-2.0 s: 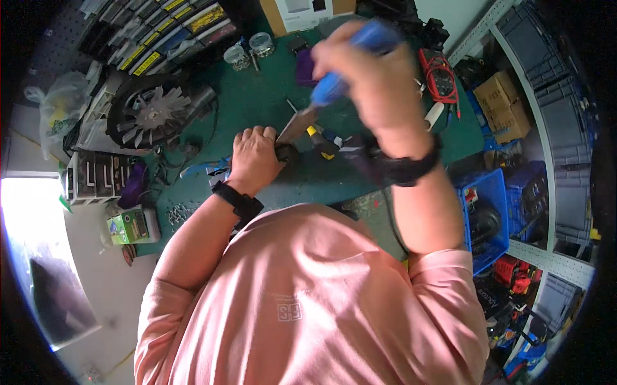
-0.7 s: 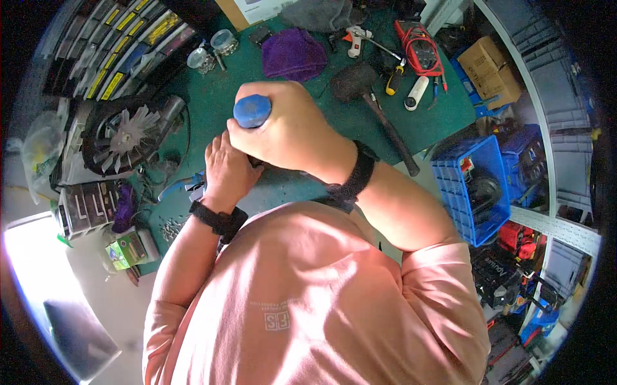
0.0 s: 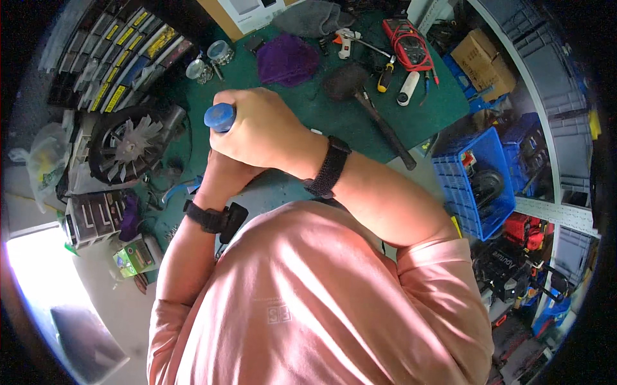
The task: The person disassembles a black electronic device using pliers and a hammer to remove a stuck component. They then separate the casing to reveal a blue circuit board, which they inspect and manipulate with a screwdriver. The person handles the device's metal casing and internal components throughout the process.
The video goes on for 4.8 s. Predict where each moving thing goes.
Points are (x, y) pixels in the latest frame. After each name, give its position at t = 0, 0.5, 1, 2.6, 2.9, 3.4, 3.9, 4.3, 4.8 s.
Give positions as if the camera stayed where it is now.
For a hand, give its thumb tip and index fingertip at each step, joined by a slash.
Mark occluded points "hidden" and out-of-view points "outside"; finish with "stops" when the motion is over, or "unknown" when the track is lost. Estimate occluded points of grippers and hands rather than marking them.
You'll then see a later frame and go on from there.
blue-handled scraper: (222, 121) (219, 129) (224, 128) (232, 112) (220, 111) (222, 113) (229, 115) stops
black rubber mallet: (367, 105) (367, 105) (367, 102) (223, 106) (184, 40) (231, 136) (197, 90) (269, 138) (213, 84)
left hand: (266, 156)/(254, 127) (261, 129)/(255, 123) (248, 118)/(246, 127) (247, 111)/(250, 122) (240, 111)/(243, 119) (246, 111)/(247, 119) stops
right hand: (215, 125)/(225, 117) (210, 148)/(222, 110) (383, 131)/(389, 118) (316, 168)/(350, 144) (306, 145)/(345, 108) (299, 170)/(332, 154) (317, 183)/(347, 155) (321, 182)/(347, 164) (311, 182)/(335, 157)

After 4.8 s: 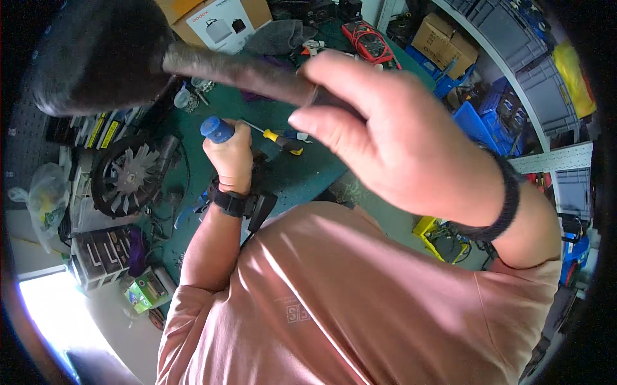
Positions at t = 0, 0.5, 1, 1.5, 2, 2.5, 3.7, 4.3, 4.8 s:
blue-handled scraper: (219, 133) (221, 135) (230, 140) (231, 145) (241, 142) (244, 136) (215, 112) (220, 105) (267, 96)
black rubber mallet: (227, 69) (259, 109) (275, 133) (267, 134) (286, 127) (331, 88) hidden hidden hidden
black device's screen half: hidden hidden hidden hidden (217, 181) (217, 181) (207, 157) (217, 144) (198, 167)
black device's back half with blue circuit board: hidden hidden hidden hidden (221, 189) (221, 189) (216, 169) (227, 158) (209, 168)
left hand: (240, 122)/(241, 127) (242, 123)/(244, 128) (244, 125)/(245, 130) (254, 131)/(248, 127) (258, 130)/(255, 134) (264, 132)/(253, 138) (205, 184)/(187, 176) (232, 168)/(209, 143) (218, 177)/(197, 164)
right hand: (307, 131)/(321, 113) (315, 144)/(332, 136) (311, 156)/(326, 146) (318, 164)/(331, 153) (324, 159)/(336, 150) (353, 111)/(360, 102) (222, 134)/(225, 114) (204, 112)/(210, 108) (267, 66)/(273, 71)

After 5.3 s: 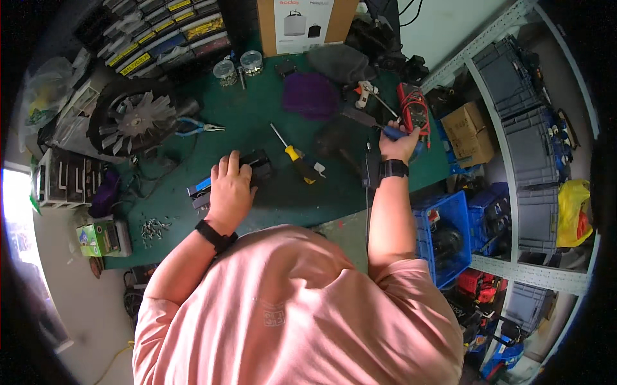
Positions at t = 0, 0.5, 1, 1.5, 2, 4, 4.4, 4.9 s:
blue-handled scraper: (384, 128) (374, 143) stops
black device's screen half: (228, 173) (230, 176) (229, 179) (237, 165) (225, 174) (225, 172) (225, 170) (218, 165)
black device's back half with blue circuit board: (232, 185) (233, 186) (243, 187) (242, 182) (232, 190) (229, 201) (227, 199) (222, 205)
left hand: (251, 189)/(245, 168) (251, 190)/(247, 172) (247, 194)/(243, 183) (236, 189)/(228, 182) (230, 171)/(221, 164) (227, 180)/(212, 177) (227, 174)/(211, 172) (212, 173)/(207, 171)
right hand: (418, 124)/(402, 125) (292, 181)/(297, 172) (258, 187)/(259, 174) (252, 176)/(255, 170) (250, 171)/(253, 170) (251, 191)/(251, 187) (251, 187)/(252, 185) (222, 196)/(219, 182)

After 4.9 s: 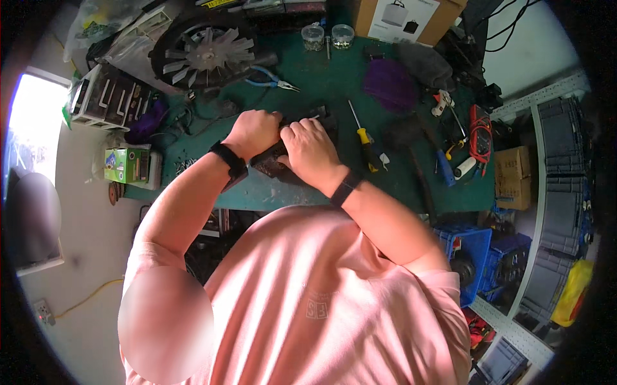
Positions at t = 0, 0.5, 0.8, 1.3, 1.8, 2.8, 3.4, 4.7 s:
black device's screen half: (287, 123) (287, 128) (259, 113) (254, 125) (253, 129) stops
black device's back half with blue circuit board: (280, 165) (287, 161) (303, 174) (321, 157) stops
left hand: (277, 129)/(272, 126) (287, 120)/(268, 120) (253, 110)/(244, 110) (237, 114)/(230, 121) (227, 126)/(223, 125) (221, 187)/(215, 179) (231, 182)/(226, 171) (230, 183)/(225, 174)
right hand: (283, 155)/(286, 140) (289, 162)/(293, 158) (306, 188)/(310, 184) (328, 180)/(327, 176) (335, 181)/(332, 170) (388, 158)/(393, 145) (404, 190)/(408, 184) (404, 186)/(407, 182)

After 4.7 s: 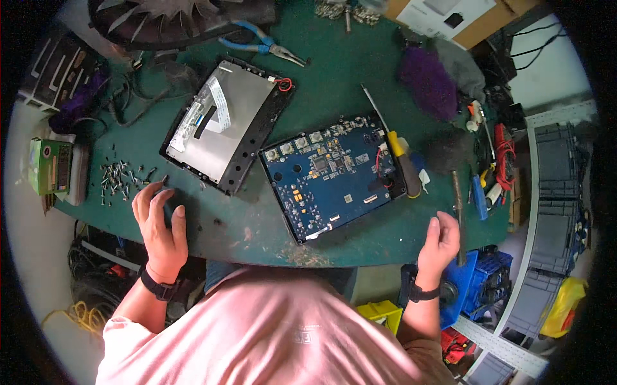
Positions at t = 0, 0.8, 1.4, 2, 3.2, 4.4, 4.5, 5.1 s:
black device's screen half: (225, 125) (225, 125) (225, 125) (223, 117) (166, 173) (235, 248) stops
left hand: (176, 209)/(168, 193) (187, 195)/(175, 186) (153, 140)/(149, 142) (183, 116)/(179, 118) (127, 196)/(139, 176) (178, 263)/(196, 247) stops
right hand: (434, 221)/(438, 215) (431, 202)/(434, 202) (433, 200)/(435, 202) (432, 202)/(434, 202) (398, 239)/(403, 229) (283, 263)/(261, 240) (282, 262)/(261, 240) (288, 265)/(266, 239)

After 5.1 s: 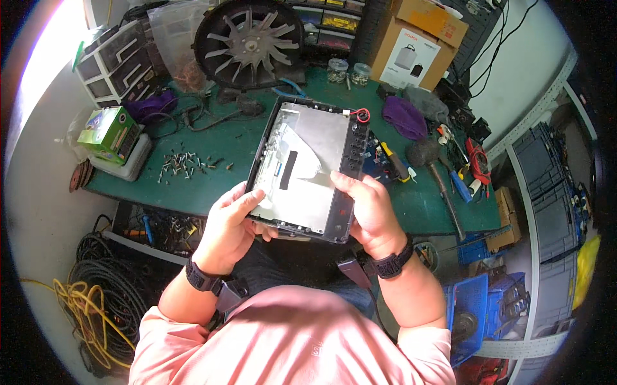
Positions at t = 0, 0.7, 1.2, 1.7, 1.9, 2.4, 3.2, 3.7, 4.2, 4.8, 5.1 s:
black device's screen half: (307, 168) (312, 165) (314, 163) (314, 166) (317, 166) (316, 172) (315, 176) (321, 173) (303, 210) (320, 166) (342, 157)
left hand: (257, 190)/(269, 188) (273, 199)/(274, 188) (272, 196)/(272, 190) (268, 186)/(269, 194) (269, 186)/(271, 192) (278, 202)/(274, 196) (287, 211)/(283, 195) (288, 209)/(284, 192) (230, 175)/(260, 176) (273, 216)/(287, 195) (306, 221)/(314, 200)
right hand: (337, 173)/(321, 168) (332, 188)/(324, 168) (329, 191)/(324, 172) (325, 196)/(325, 178) (324, 198)/(324, 178) (323, 199)/(321, 182) (321, 209)/(322, 190) (323, 208)/(321, 191) (349, 217)/(345, 192) (382, 206)/(392, 179) (375, 233)/(361, 216)

